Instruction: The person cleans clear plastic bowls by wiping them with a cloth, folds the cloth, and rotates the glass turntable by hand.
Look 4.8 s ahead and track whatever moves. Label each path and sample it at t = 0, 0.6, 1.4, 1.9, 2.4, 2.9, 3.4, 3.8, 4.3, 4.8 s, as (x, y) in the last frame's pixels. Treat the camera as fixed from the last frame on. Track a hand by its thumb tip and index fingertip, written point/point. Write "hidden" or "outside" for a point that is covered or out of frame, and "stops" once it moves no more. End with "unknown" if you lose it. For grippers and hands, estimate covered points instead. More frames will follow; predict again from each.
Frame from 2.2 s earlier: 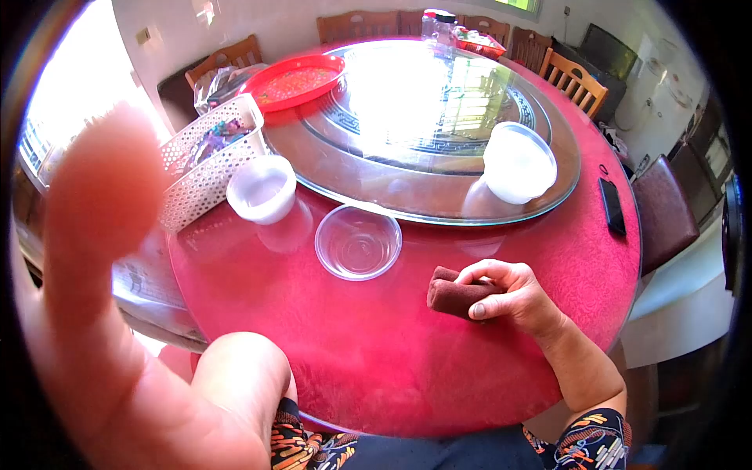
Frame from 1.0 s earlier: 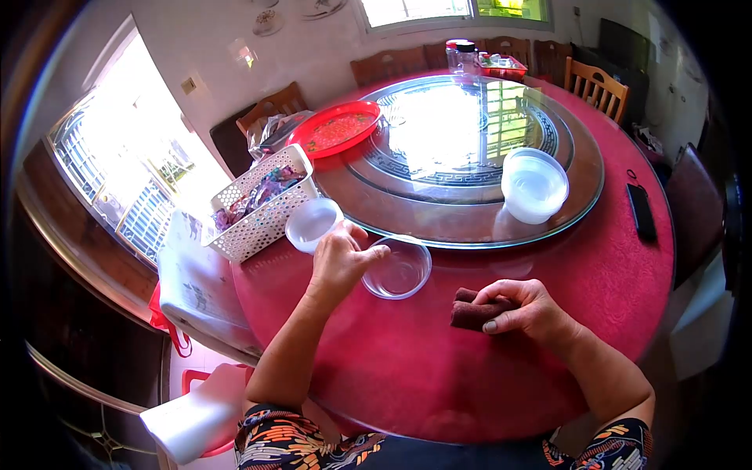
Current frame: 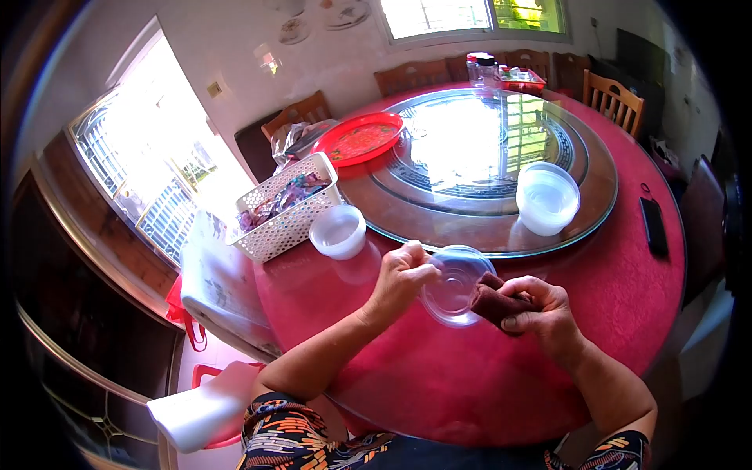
brown folded cloth: (496, 304) (499, 315) (497, 300) (504, 287) (513, 276) (513, 283) (499, 296) (516, 280) stops
clear plastic bowl: (457, 286) (492, 308) (492, 307) (484, 299) (480, 295) (489, 323) (473, 292) (491, 298) (503, 301) (499, 303)
left hand: (436, 272)/(432, 267) (495, 277)/(500, 265) (486, 272)/(507, 271) (471, 253)/(504, 261) (456, 246)/(498, 256) (475, 262)/(511, 276) (455, 261)/(480, 246) (485, 308)/(493, 249) (492, 308)/(507, 258) (494, 315)/(506, 257)
right hand: (504, 326)/(499, 295) (498, 326)/(496, 302) (502, 317)/(499, 300) (507, 312)/(500, 291) (514, 297)/(518, 269) (512, 305)/(511, 282) (500, 313)/(503, 287) (517, 298)/(515, 271) (510, 298)/(517, 275) (509, 298)/(515, 277)

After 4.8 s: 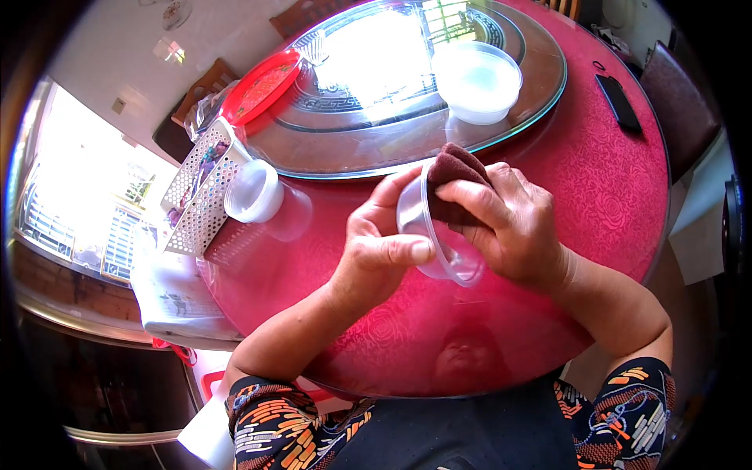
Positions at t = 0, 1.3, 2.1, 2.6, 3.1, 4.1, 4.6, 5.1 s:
brown folded cloth: (456, 186) (452, 228) (440, 195) (439, 238) (461, 184) (477, 183) (471, 177) (463, 179)
clear plastic bowl: (436, 226) (402, 198) (427, 224) (430, 229) (420, 226) (418, 228) (393, 196) (381, 213)
left hand: (427, 248)/(432, 161) (416, 241)/(386, 135) (381, 178)/(441, 179) (407, 194)/(440, 180) (405, 185)/(424, 165) (380, 221)/(426, 177) (313, 154)/(404, 153) (419, 212)/(432, 204)
right hand: (452, 213)/(450, 186) (449, 230)/(434, 211) (456, 227)/(440, 202) (445, 255)/(438, 232) (472, 228)/(457, 175) (488, 190)/(463, 165) (479, 167)/(457, 151) (469, 198)/(453, 158)

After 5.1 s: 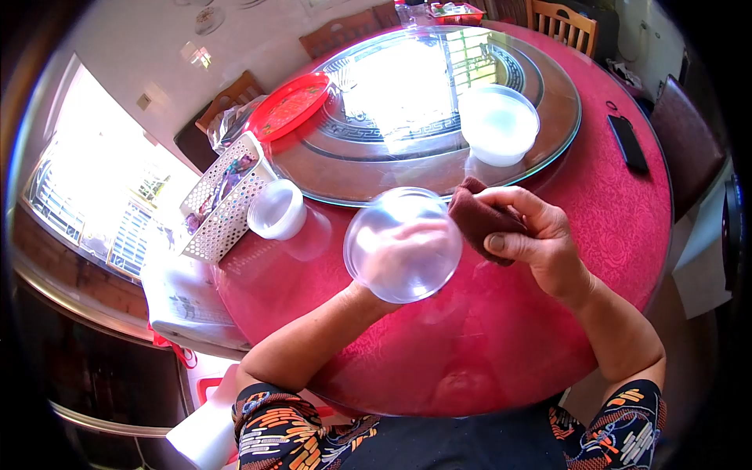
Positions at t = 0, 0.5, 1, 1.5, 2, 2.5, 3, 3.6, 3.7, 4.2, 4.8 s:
brown folded cloth: (482, 220) (461, 245) (433, 286) (453, 250) (447, 259) (428, 322) (459, 246) (438, 286) (436, 291) (438, 290) (443, 270)
clear plastic bowl: (403, 244) (391, 285) (372, 267) (414, 285) (425, 304) (418, 274) (409, 277) (263, 179) (261, 191) (273, 208) (276, 209)
left hand: (438, 246)/(450, 239) (414, 240)/(442, 227) (413, 248)/(416, 253) (448, 256)/(446, 240) (454, 258)/(439, 252) (440, 253)/(440, 249) (445, 257)/(444, 239) (250, 185)/(243, 172) (243, 195)/(238, 182) (250, 210)/(245, 206) (271, 174)/(267, 167)
right hand: (486, 238)/(474, 200) (463, 273)/(457, 234) (442, 314)/(422, 304) (458, 288)/(444, 260) (454, 300)/(441, 275) (448, 348)/(423, 343) (461, 277)/(454, 235) (453, 312)/(438, 283) (453, 313)/(436, 286) (456, 312)/(437, 287) (461, 297)/(446, 272)

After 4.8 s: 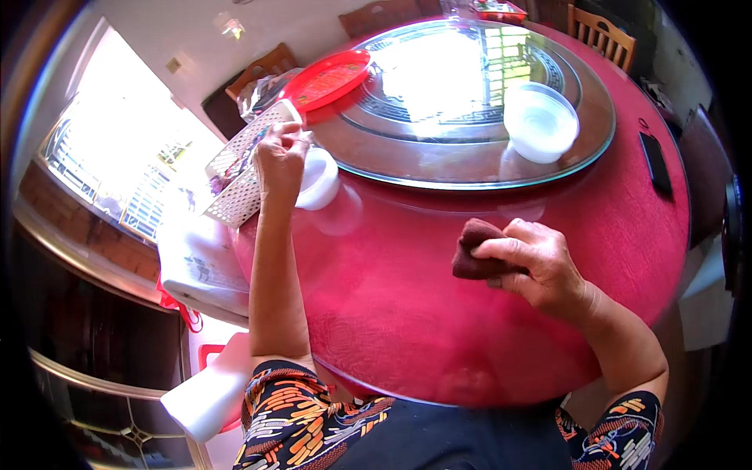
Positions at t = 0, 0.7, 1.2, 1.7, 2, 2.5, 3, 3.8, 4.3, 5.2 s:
brown folded cloth: (479, 253) (492, 233) (488, 252) (508, 242) (506, 249) (509, 256) (507, 253) (494, 262) (493, 262) (521, 217)
clear plastic bowl: (542, 119) (542, 119) (542, 119) (542, 119) (542, 119) (542, 119) (542, 119) (542, 119) (548, 99) (454, 204)
left hand: (311, 140)/(307, 133) (489, 230)/(500, 207) (480, 240)/(490, 220) (491, 249)/(495, 211) (487, 270)/(498, 222) (488, 268)/(498, 231) (483, 242)/(494, 221) (513, 99)/(499, 85) (506, 57)/(498, 60) (421, 198)/(427, 179)
right hand: (492, 282)/(483, 254) (495, 262)/(493, 239) (491, 272)/(498, 248) (504, 261)/(506, 230) (503, 276)/(504, 238) (496, 277)/(500, 240) (499, 269)/(492, 242) (505, 268)/(499, 266) (506, 268)/(497, 263) (509, 235)/(515, 205)

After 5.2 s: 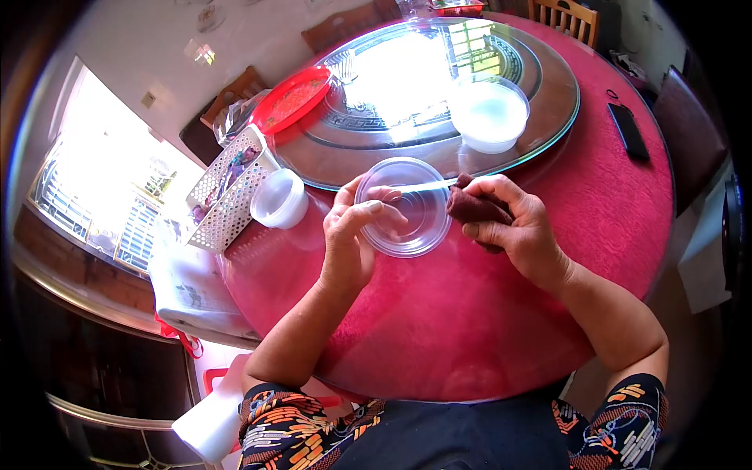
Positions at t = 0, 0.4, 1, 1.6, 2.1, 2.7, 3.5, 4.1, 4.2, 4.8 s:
brown folded cloth: (474, 209) (465, 224) (461, 214) (442, 261) (452, 274) (443, 247) (443, 249) (470, 259) (465, 261) (456, 260)
clear plastic bowl: (404, 207) (404, 218) (433, 256) (432, 251) (432, 252) (437, 267) (443, 263) (446, 254) (444, 255) (432, 253)
left hand: (372, 205)/(380, 186) (364, 210)/(405, 173) (418, 240)/(448, 210) (422, 247)/(444, 210) (436, 272)/(437, 200) (420, 234)/(459, 228) (415, 221)/(463, 234) (455, 302)/(447, 197) (444, 296)/(457, 212) (444, 281)/(423, 209)
right hand: (464, 229)/(466, 199) (463, 243)/(458, 218) (463, 234)/(455, 222) (445, 284)/(428, 272) (437, 284)/(427, 266) (442, 263)/(427, 247) (446, 266)/(431, 246) (454, 265)/(441, 231) (452, 273)/(439, 236) (454, 253)/(435, 230)

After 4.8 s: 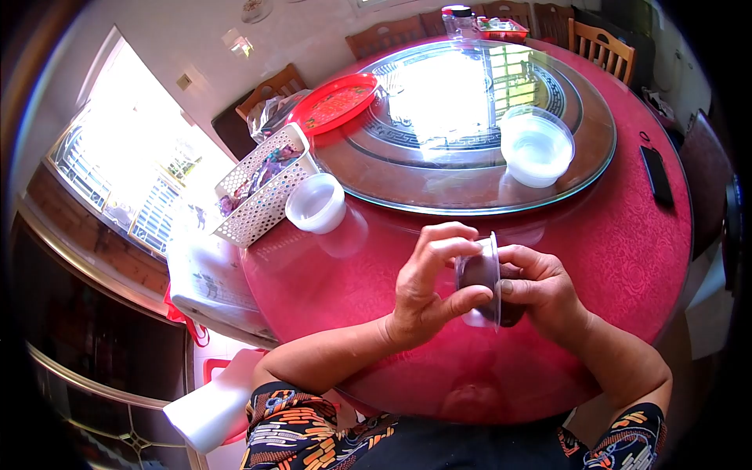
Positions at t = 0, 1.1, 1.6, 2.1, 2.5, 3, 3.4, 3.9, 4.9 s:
brown folded cloth: (498, 289) (501, 275) (506, 303) (503, 250) (505, 251) (503, 256) (504, 251) (504, 270) (506, 265)
clear plastic bowl: (479, 281) (484, 297) (475, 274) (479, 283) (475, 273) (472, 271) (477, 277) (462, 260) (482, 297)
left hand: (487, 308)/(476, 237) (469, 256)/(512, 265) (482, 300)/(476, 218) (449, 237)/(493, 248) (458, 257)/(482, 231) (462, 259)/(477, 228) (461, 255)/(487, 242) (460, 276)/(461, 207) (461, 244)/(500, 265)
right hand: (499, 282)/(481, 258) (493, 295)/(483, 284) (489, 311)/(473, 288) (500, 273)/(492, 258) (499, 270)/(505, 228) (504, 273)/(501, 240) (501, 268)/(503, 235) (506, 277)/(495, 239) (501, 286)/(500, 268)

